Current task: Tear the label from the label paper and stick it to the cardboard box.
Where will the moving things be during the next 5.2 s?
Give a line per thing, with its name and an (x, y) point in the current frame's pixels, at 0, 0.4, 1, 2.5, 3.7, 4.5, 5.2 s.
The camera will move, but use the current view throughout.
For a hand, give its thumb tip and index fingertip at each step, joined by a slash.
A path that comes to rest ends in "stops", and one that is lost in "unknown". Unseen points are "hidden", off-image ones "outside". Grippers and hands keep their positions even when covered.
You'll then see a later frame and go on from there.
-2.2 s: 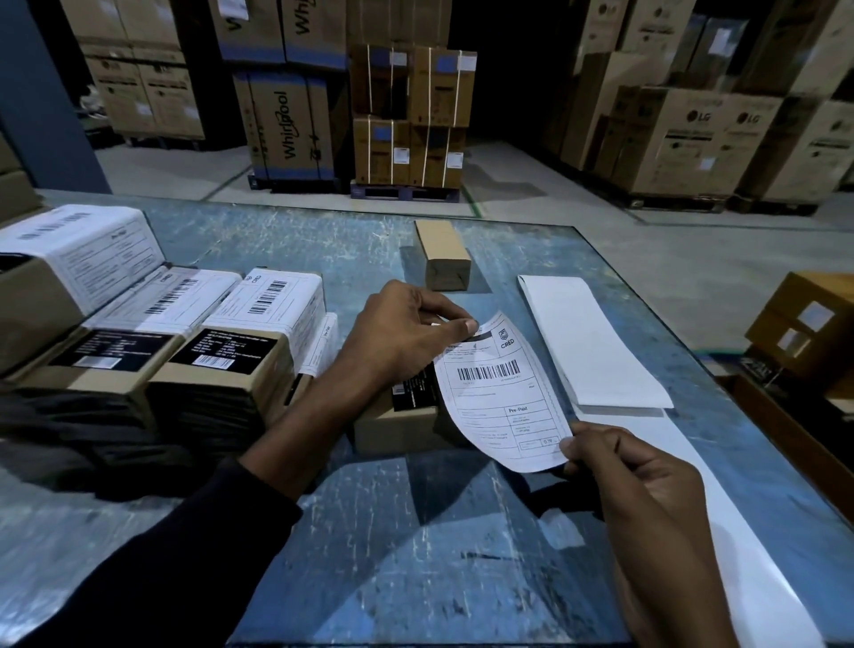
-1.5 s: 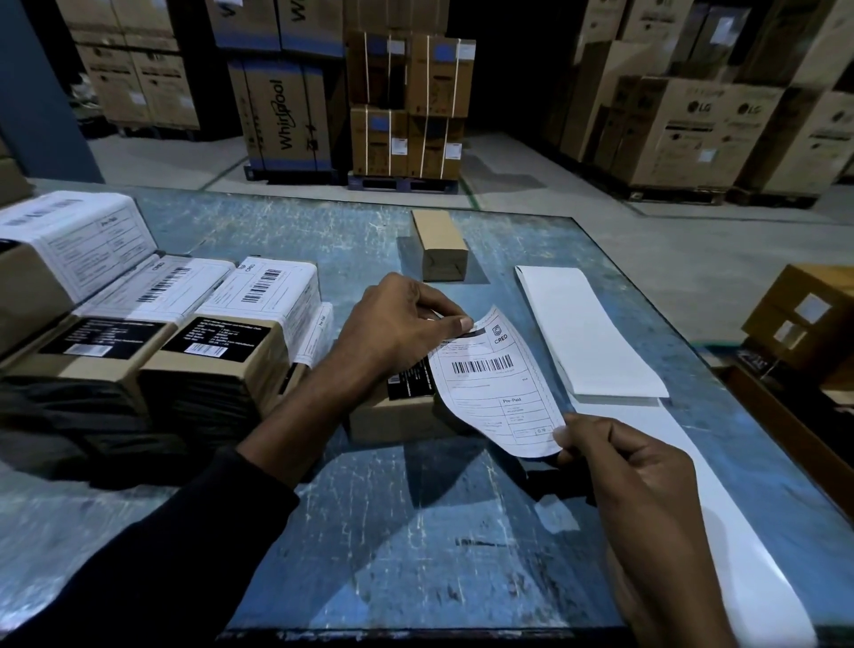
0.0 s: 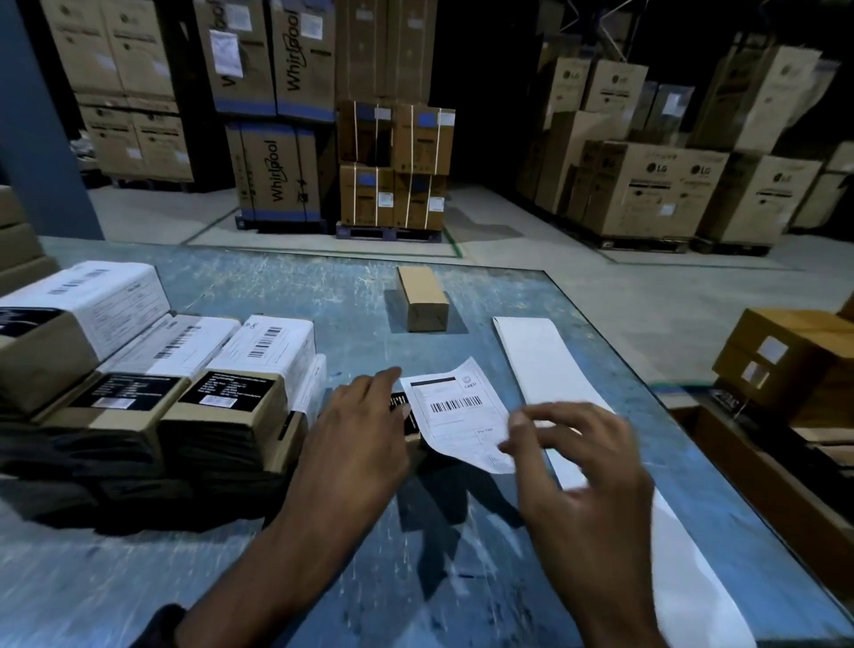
white barcode shipping label: (460, 415) (478, 442) (451, 487) (483, 469) (464, 487) (505, 409) (500, 351)
small cardboard box with black sticker: (416, 436) (395, 472) (414, 501) (396, 513) (404, 501) (461, 389) (464, 316)
right hand: (520, 407)/(505, 436) (374, 475)/(375, 404) (455, 485)/(442, 419) (375, 517)/(382, 429) (485, 454)/(462, 419) (504, 396)/(484, 352) (490, 342)/(508, 292)

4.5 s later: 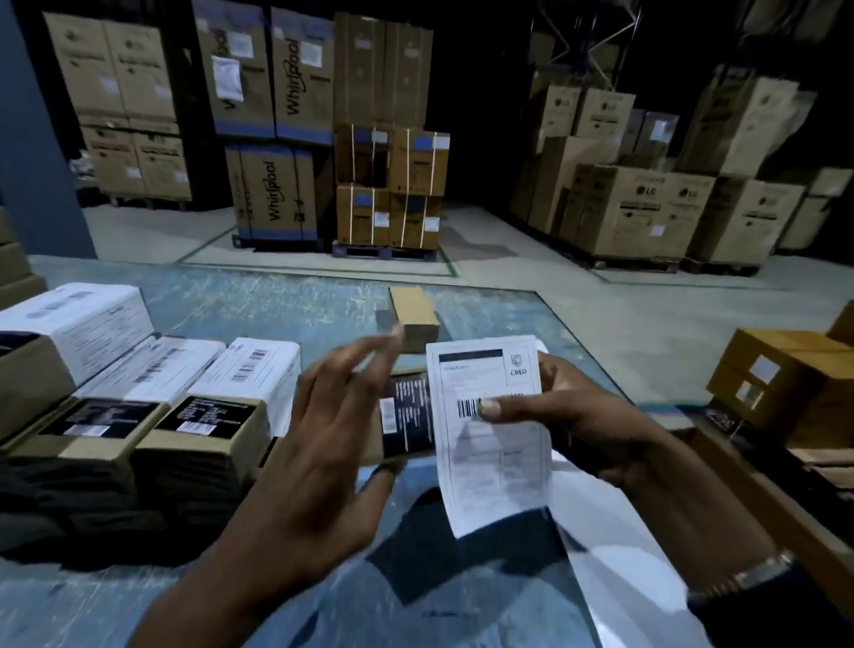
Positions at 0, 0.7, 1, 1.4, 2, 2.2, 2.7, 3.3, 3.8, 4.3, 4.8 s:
white barcode shipping label: (491, 433) (487, 372) (487, 377) (484, 382) (477, 386) (482, 383) (483, 384) (471, 387) (505, 369) (514, 362) (501, 355)
small cardboard box with black sticker: (447, 412) (451, 336) (451, 341) (444, 347) (439, 351) (444, 349) (444, 349) (436, 347) (472, 349) (477, 372) (486, 402)
left hand: (402, 464)/(393, 331) (463, 337)/(416, 306) (463, 342)/(403, 305) (470, 353)/(387, 310) (418, 324)/(377, 314) (455, 337)/(391, 312) (444, 329)/(388, 314) (431, 317)/(378, 303) (410, 360)/(402, 282) (450, 407)/(470, 343) (466, 435)/(481, 384)
right hand: (490, 420)/(470, 374) (476, 364)/(495, 313) (470, 343)/(494, 318) (476, 361)/(488, 328) (532, 328)/(490, 297) (481, 342)/(486, 299) (489, 339)/(497, 286) (492, 340)/(489, 295) (518, 345)/(510, 334) (524, 329)/(495, 350) (533, 442)/(504, 385)

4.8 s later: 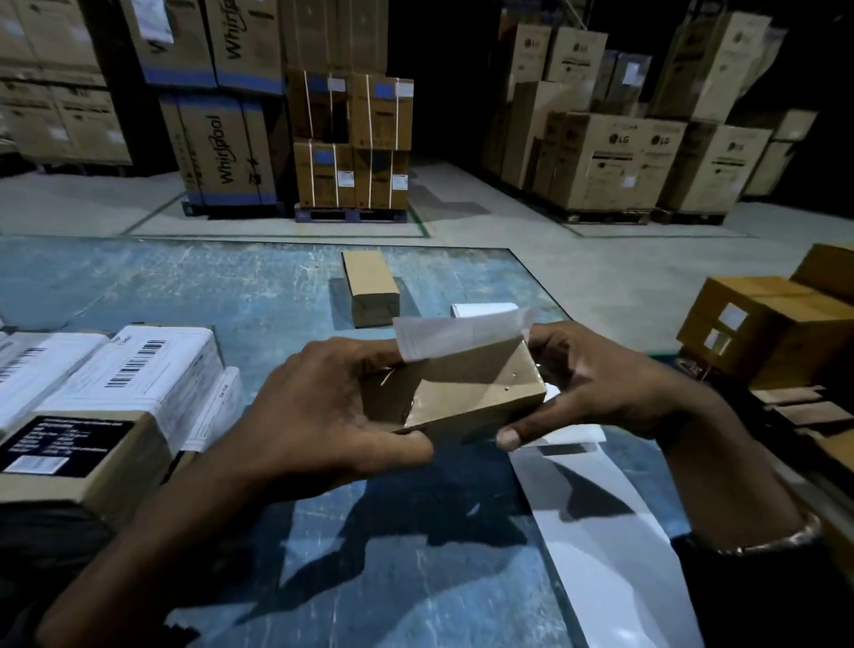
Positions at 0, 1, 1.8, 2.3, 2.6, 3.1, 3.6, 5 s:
white barcode shipping label: (464, 333) (466, 349) (471, 361) (472, 339) (471, 338) (449, 340) (437, 329) (444, 339)
small cardboard box with black sticker: (447, 394) (422, 416) (422, 413) (423, 402) (440, 399) (436, 412) stops
left hand: (423, 439)/(441, 370) (426, 430)/(438, 348) (427, 410)/(431, 356) (423, 398)/(424, 357) (431, 408)/(439, 330) (436, 412)/(443, 345) (431, 398)/(438, 335) (449, 418)/(446, 339)
right hand: (507, 440)/(469, 372) (496, 429)/(458, 348) (492, 408)/(457, 331) (477, 410)/(453, 312) (491, 392)/(482, 265) (477, 381)/(470, 264) (440, 347)/(477, 256) (505, 270)/(470, 267)

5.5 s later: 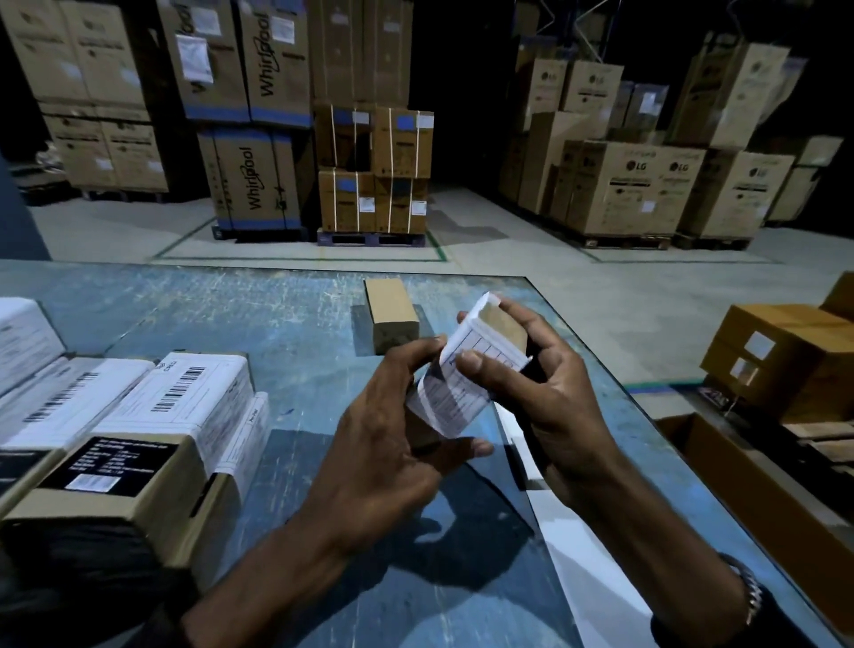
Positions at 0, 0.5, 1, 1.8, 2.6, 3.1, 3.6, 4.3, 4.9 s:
white barcode shipping label: (464, 371) (461, 392) (454, 386) (436, 400) (429, 390) (473, 398) (452, 394) (469, 407) (459, 407)
small cardboard box with black sticker: (467, 387) (474, 394) (465, 396) (450, 417) (442, 413) (479, 409) (457, 417) (453, 417) (446, 425)
left hand: (493, 445)/(448, 345) (496, 439)/(456, 319) (487, 432)/(449, 316) (453, 375)/(447, 320) (435, 355)/(428, 316) (511, 430)/(451, 315) (494, 421)/(434, 339) (448, 373)/(437, 338) (423, 350)/(441, 342)
right hand: (466, 369)/(482, 303) (474, 376)/(468, 320) (464, 357)/(455, 314) (464, 375)/(448, 309) (477, 350)/(464, 310) (489, 392)/(450, 329) (442, 432)/(452, 323) (478, 374)/(448, 319) (463, 373)/(443, 318)

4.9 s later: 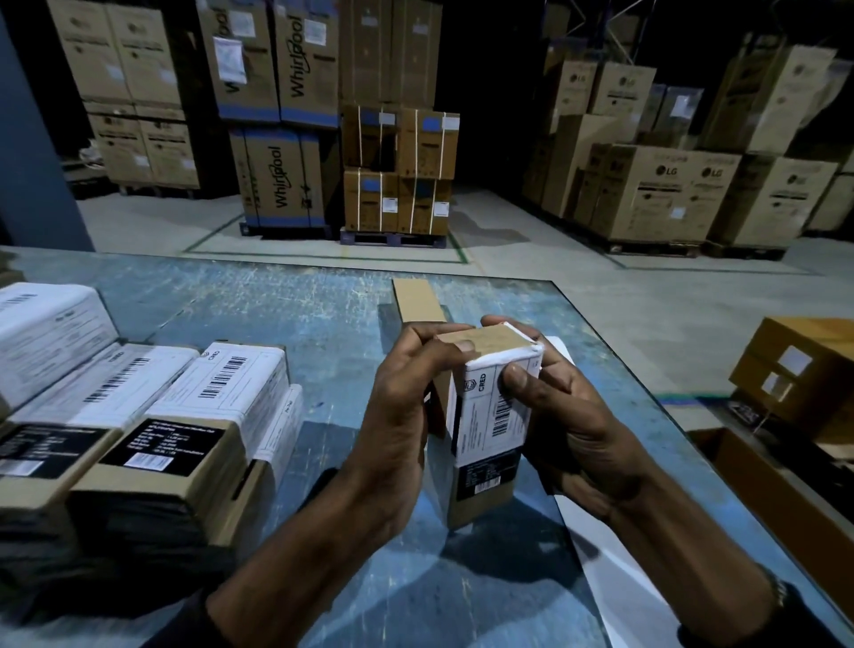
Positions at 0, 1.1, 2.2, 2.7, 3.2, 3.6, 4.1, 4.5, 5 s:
white barcode shipping label: (494, 408) (485, 419) hidden hidden (502, 378) (461, 384) (387, 434) (274, 297) (143, 325)
small cardboard box with black sticker: (480, 425) (479, 427) hidden hidden (491, 413) (447, 417) (372, 470) (241, 339) (94, 372)
left hand: (462, 349)/(477, 343) (460, 353)/(495, 342) unknown
right hand: (499, 374)/(479, 318) (533, 326)/(475, 313) unknown

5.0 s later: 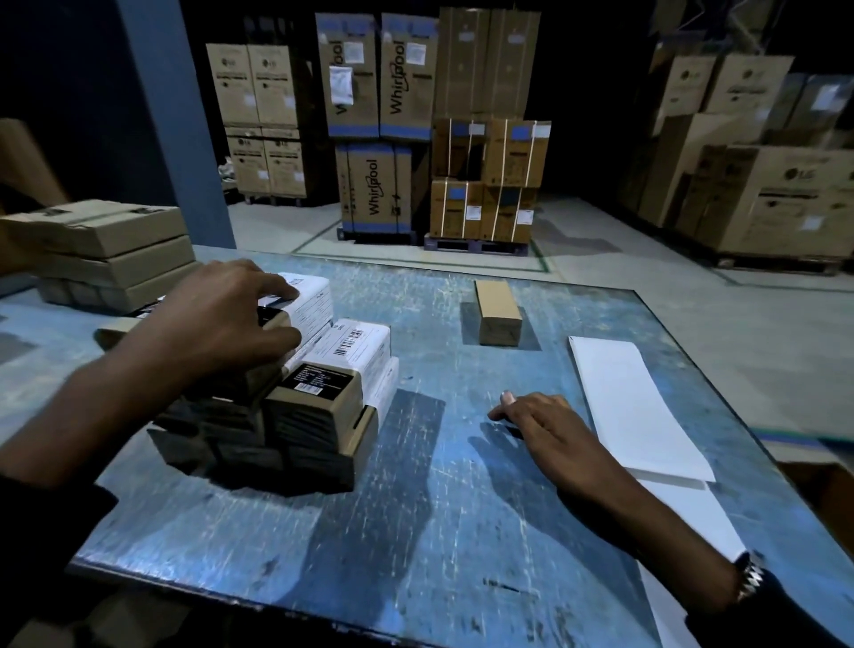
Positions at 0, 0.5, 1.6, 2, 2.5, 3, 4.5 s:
white barcode shipping label: (304, 299) (287, 297) stops
small cardboard box with black sticker: (267, 331) (248, 326) stops
small cardboard box with black sticker: (496, 311) (496, 311) (532, 376) (537, 375) (524, 452) (489, 450) (460, 439)
folded white label paper strip: (646, 437) (646, 437) (646, 437) (646, 437) (646, 437) (646, 437) (612, 384)
left hand: (298, 331)/(297, 294) (397, 330)/(381, 295) (531, 418)/(512, 382) (474, 342)/(509, 370) (550, 472)/(532, 426) (548, 462)/(544, 397) (649, 490)/(588, 450)
right hand: (512, 393)/(489, 416) (516, 383)/(494, 406) (584, 392)/(577, 361) (586, 376)/(592, 333) (564, 398)/(594, 423) (667, 488)/(630, 417) (605, 272)/(618, 259)

